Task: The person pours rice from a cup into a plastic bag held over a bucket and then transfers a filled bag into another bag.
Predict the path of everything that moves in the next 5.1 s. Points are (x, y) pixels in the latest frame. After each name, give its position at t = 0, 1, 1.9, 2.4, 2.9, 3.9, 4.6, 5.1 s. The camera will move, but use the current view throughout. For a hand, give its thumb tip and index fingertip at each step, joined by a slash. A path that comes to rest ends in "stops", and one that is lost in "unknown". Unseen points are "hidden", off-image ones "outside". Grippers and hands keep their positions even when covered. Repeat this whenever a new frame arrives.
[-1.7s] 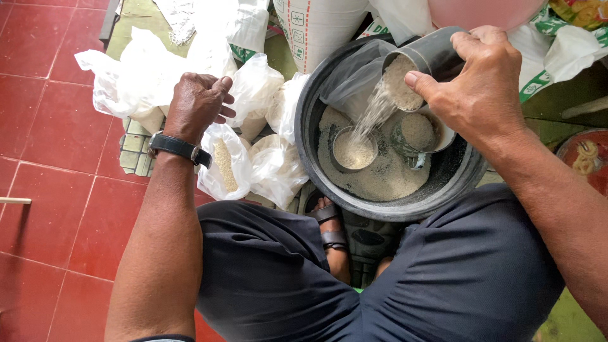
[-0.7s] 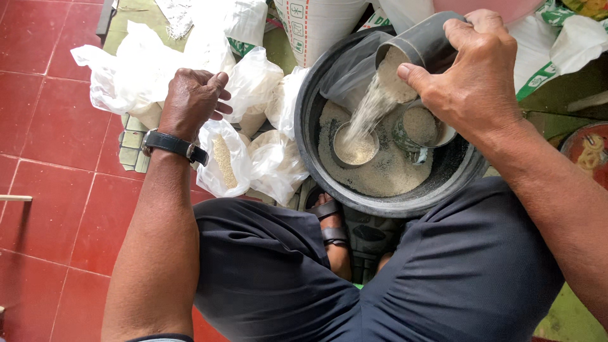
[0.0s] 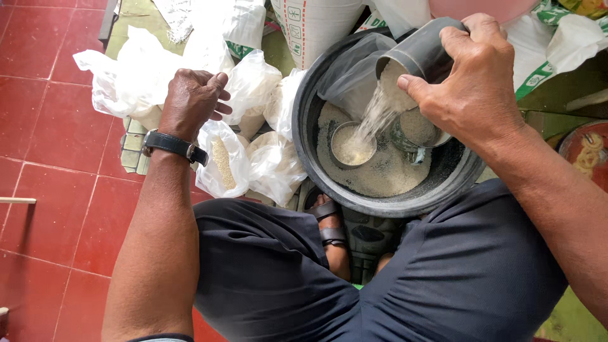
small narrow steel cup: (421, 54) (418, 53) (419, 40) (420, 45) (408, 46) (414, 51) (398, 48) (401, 50)
right hand: (400, 84)/(445, 51) (393, 85)/(437, 52) (395, 75)/(448, 52) (397, 79)/(446, 51) (383, 81)/(431, 48) (392, 86)/(438, 54) (376, 83)/(421, 41) (382, 86)/(421, 37)

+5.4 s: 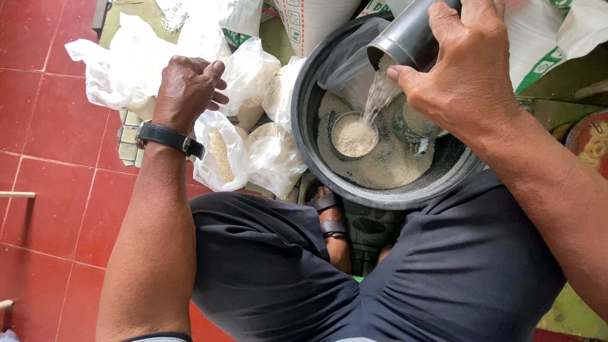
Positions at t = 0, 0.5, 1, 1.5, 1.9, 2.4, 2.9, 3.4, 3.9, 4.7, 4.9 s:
small narrow steel cup: (410, 36) (405, 41) (396, 41) (400, 48) (398, 44) (405, 35) (405, 46) (402, 50) (399, 41) stops
right hand: (389, 73)/(434, 26) (380, 81)/(429, 42) (372, 77)/(411, 48) (378, 91)/(414, 34) (375, 89)/(414, 34) (378, 77)/(424, 16) (383, 90)/(424, 37) (381, 91)/(420, 36) (381, 82)/(419, 24) (379, 81)/(417, 12) (381, 82)/(420, 19)

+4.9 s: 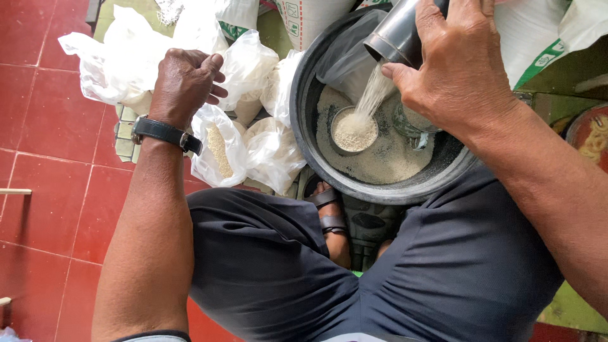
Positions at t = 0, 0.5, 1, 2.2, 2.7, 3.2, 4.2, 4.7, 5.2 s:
small narrow steel cup: (402, 28) (396, 31) (393, 32) (388, 36) (389, 34) (440, 59) (395, 164) (395, 151) (395, 151)
enamel mug with handle: (415, 119) (415, 119) (415, 119) (415, 119) (415, 119) (415, 119) (415, 119) (458, 77) (456, 85)
left hand: (221, 55)/(226, 74) (224, 55)/(228, 75) (237, 45)/(240, 67) (248, 46)/(248, 61) (268, 37)/(267, 59) (248, 46)/(248, 59) (261, 62)/(257, 71) (265, 68)/(261, 76) (287, 90)/(285, 89)
right hand: (382, 74)/(423, 8) (376, 76)/outside (374, 77)/outside (371, 77)/outside (380, 74)/outside (449, 65)/(446, 55) (407, 157)/(411, 156) (435, 121)/(437, 134) (436, 124)/(459, 92)

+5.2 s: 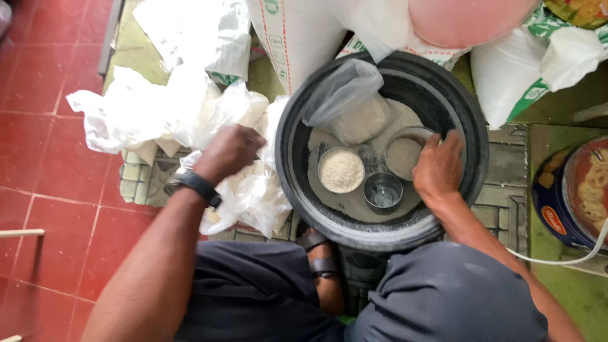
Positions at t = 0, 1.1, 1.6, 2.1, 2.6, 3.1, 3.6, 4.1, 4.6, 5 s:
clear plastic bag of rice: (349, 103) (357, 97) (372, 114) (364, 95) (362, 121) (360, 135) (352, 126) (352, 134) (352, 136) (348, 127)
left hand: (265, 145)/(265, 143) (348, 139)/(351, 136) (356, 136)/(327, 130) (327, 81)/(324, 100) (326, 127)/(322, 135) (321, 132)/(320, 135) (334, 137)/(330, 137) (326, 144)/(332, 154) (330, 149)/(333, 152) (321, 133)/(325, 149)
right hand: (420, 167)/(439, 136) (370, 85)/(387, 84) (404, 97)/(417, 98) (409, 71)/(404, 77) (380, 119)/(391, 138) (397, 151)/(392, 149) (370, 138)/(371, 144) (355, 192)/(364, 171) (346, 189)/(356, 155) (333, 184)/(353, 155)

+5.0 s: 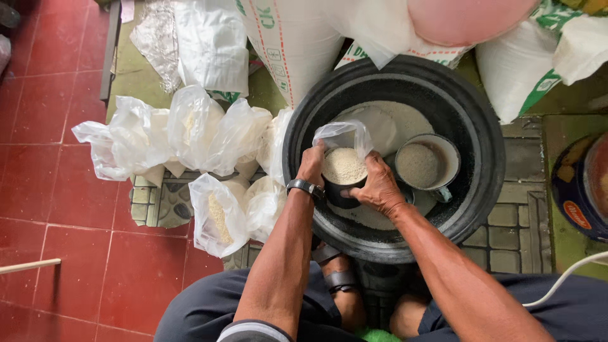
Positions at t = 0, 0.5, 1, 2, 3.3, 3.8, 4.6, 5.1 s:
large steel measuring cup: (345, 177) (374, 167) (383, 160) (394, 160) (422, 124) (423, 112) (414, 115) (424, 110)
clear plastic bag of rice: (353, 134) (361, 125) (365, 118) (357, 134) (357, 139) (360, 143) stops
left hand: (326, 141)/(332, 157) (340, 143)/(348, 156) (343, 141)/(350, 156) (369, 161)/(372, 169) (354, 164)/(360, 168) (342, 140)/(323, 145) (331, 139)/(333, 146) (332, 142)/(322, 150)
right hand: (343, 193)/(361, 162) (365, 159)/(381, 126) (386, 137)/(390, 136) (385, 130)/(399, 120) (407, 97)/(440, 86) (405, 92)/(445, 72) (402, 97)/(432, 76) (411, 99)/(447, 71)

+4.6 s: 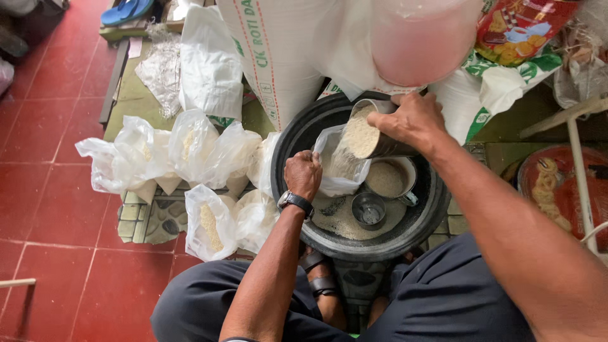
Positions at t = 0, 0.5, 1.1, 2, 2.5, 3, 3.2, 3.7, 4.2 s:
large steel measuring cup: (378, 130) (384, 125) (377, 116) (371, 110) (371, 109) (368, 104) (369, 101) (374, 95) (372, 93)
left hand: (314, 153)/(316, 160) (315, 156)/(307, 163) (313, 179)/(317, 168) (300, 179)/(305, 179) (304, 182)/(309, 177) (304, 182)/(308, 179) (302, 181)/(308, 178) (301, 180)/(305, 179) (306, 183)/(312, 177)
right hand: (367, 115)/(390, 102) (373, 115)/(399, 97) (362, 112)/(390, 97) (363, 112)/(382, 92) (362, 112)/(383, 87) (352, 109)/(381, 87) (352, 108)/(381, 84) (358, 101)/(387, 80) (359, 99)/(387, 74)

